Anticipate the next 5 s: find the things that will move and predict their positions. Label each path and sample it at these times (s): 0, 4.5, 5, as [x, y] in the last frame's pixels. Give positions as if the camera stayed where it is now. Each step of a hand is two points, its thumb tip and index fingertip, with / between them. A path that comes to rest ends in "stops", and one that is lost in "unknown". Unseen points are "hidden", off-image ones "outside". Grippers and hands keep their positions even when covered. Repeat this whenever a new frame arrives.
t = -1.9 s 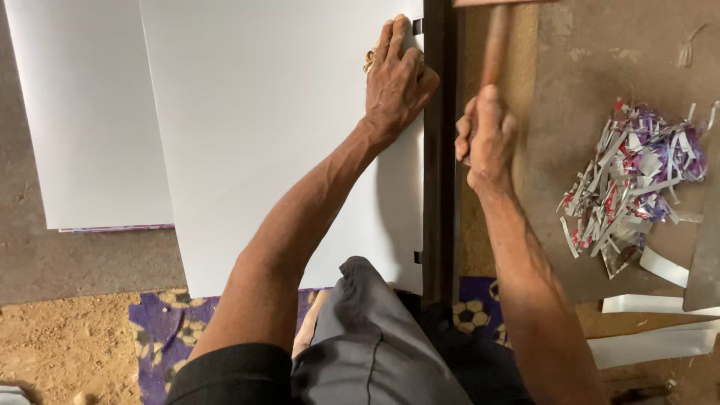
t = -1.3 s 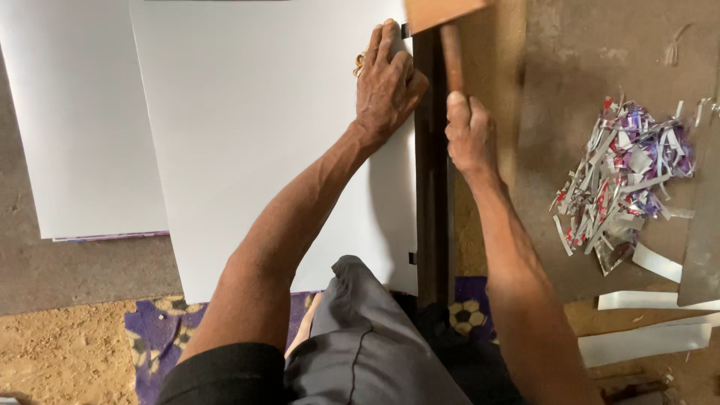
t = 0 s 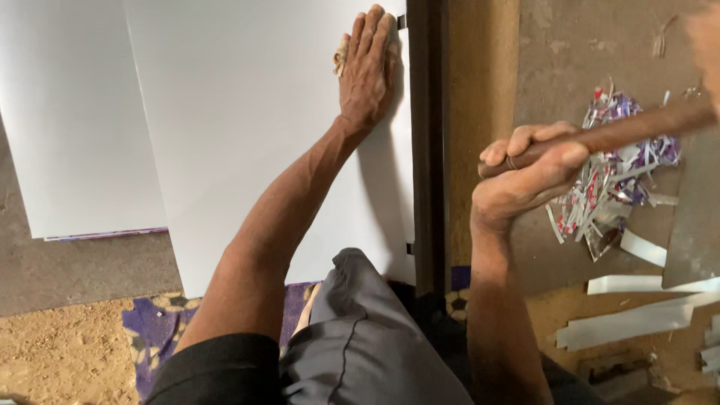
wooden mallet: [706, 84] [567, 101] [645, 157]
left hand: [388, 48]/[385, 15] [393, 71]/[388, 83] unknown
right hand: [579, 146]/[534, 138] [545, 187]/[503, 185] [563, 168]/[515, 165]

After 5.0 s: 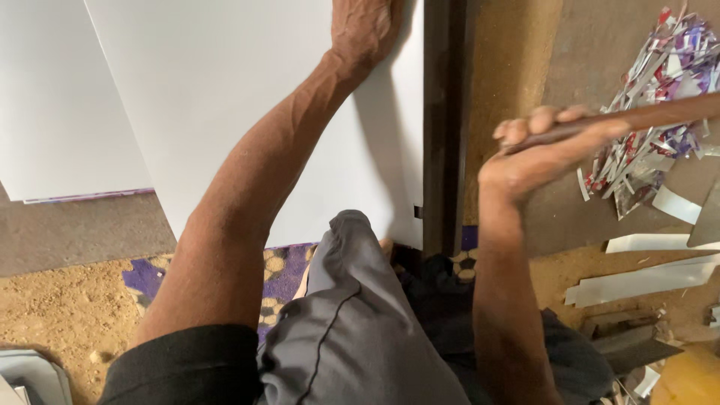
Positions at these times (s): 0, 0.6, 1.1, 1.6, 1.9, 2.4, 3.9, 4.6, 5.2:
wooden mallet: [703, 107] [476, 17] [454, 111] [454, 111] [454, 111] [454, 111] [566, 350] [472, 230] [474, 261]
white notched metal sheet: [267, 69] [266, 62] [273, 72] [278, 80] [274, 95] [278, 107] [282, 126] stops
right hand: [598, 122]/[540, 117] [467, 116]/[451, 136] [415, 246]/[424, 235] [425, 218]/[420, 223] [422, 222]/[422, 225] [433, 221]/[433, 221] [480, 361]/[472, 347] [464, 328]/[462, 325] [472, 335]/[477, 317]

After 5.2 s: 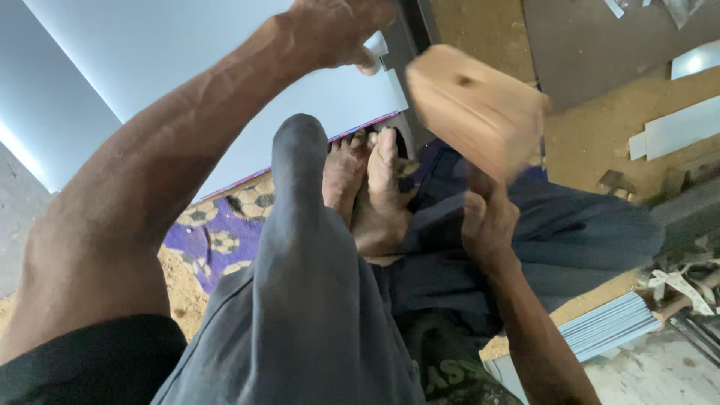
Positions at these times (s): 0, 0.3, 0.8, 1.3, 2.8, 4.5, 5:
wooden mallet: [475, 121] [562, 144] [677, 130] [502, 97] [492, 50] outside outside
white notched metal sheet: [214, 34] [212, 31] [208, 20] [205, 17] outside outside outside
left hand: [370, 73]/[376, 29] [365, 75]/[369, 34] [367, 87]/[370, 26] [370, 84]/[378, 14] [400, 59]/[412, 8] outside unknown
right hand: [482, 191]/[491, 177] [486, 190]/[485, 183] [543, 201]/[528, 185] [504, 181]/[490, 180] [479, 111]/[468, 109] outside outside

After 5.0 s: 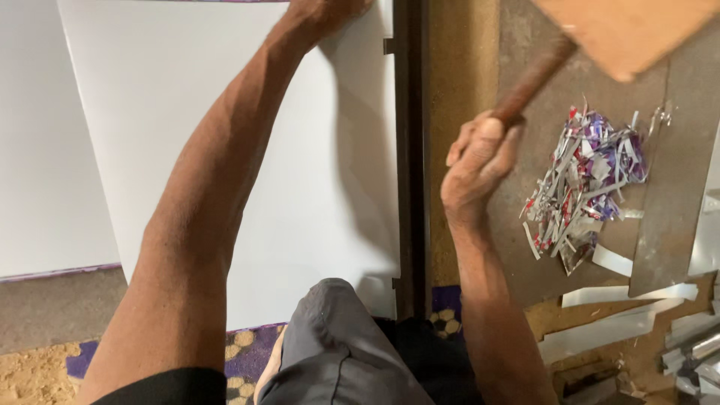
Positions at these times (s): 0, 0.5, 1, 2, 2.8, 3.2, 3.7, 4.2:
wooden mallet: [608, 28] outside [679, 24] [423, 16] [509, 76] [642, 258] [501, 270] [498, 187]
white notched metal sheet: [251, 162] [251, 158] [251, 154] [246, 148] [251, 146] [253, 150] [247, 149] [241, 149]
right hand: [479, 111]/[467, 114] [477, 107]/[458, 121] [533, 117]/[492, 123] [449, 103]/[429, 129] [477, 188]/[457, 196] [528, 295]/[495, 288] [467, 342]/[450, 344] [473, 278]/[455, 283]

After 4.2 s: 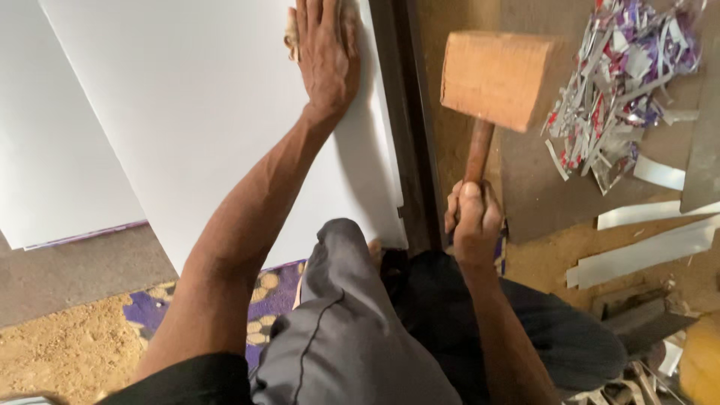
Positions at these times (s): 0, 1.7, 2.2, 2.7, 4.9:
wooden mallet: [493, 90] [578, 180] [668, 160] [583, 19] [453, 206]
white notched metal sheet: [231, 96] hidden [247, 110] [247, 108] [252, 118]
right hand: [474, 192]/[457, 201] [536, 254]/[498, 253] [525, 185]/[493, 189] [515, 130]/[478, 142] [452, 265]/[440, 278]

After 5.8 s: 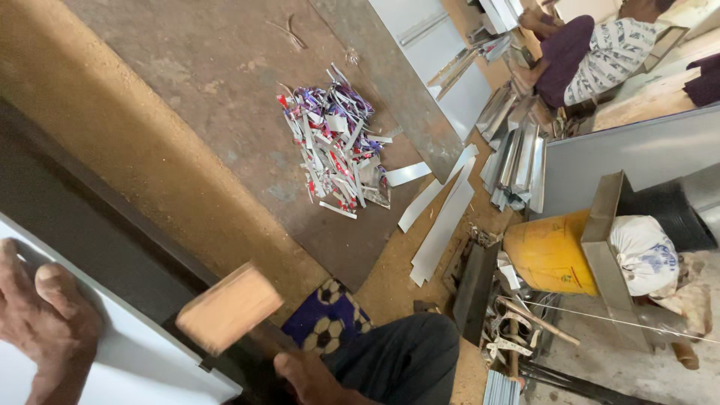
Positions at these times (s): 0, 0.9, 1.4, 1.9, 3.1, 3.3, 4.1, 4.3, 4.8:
wooden mallet: [231, 311] [163, 184] [68, 157] [117, 246] stops
white notched metal sheet: [112, 366] outside outside outside outside outside outside outside outside
left hand: [52, 278]/[27, 250] [53, 258]/[16, 230] [58, 256]/[22, 229] [140, 401]/[132, 377] outside outside outside outside [141, 371]/[121, 311]
right hand: [288, 357]/[284, 366] [214, 248]/[210, 278] [153, 212]/[158, 245] [193, 296]/[213, 285] [204, 229]/[220, 209] [214, 224]/[220, 222] [221, 323]/[223, 307] [205, 331]/[203, 320] [188, 339]/[187, 329]

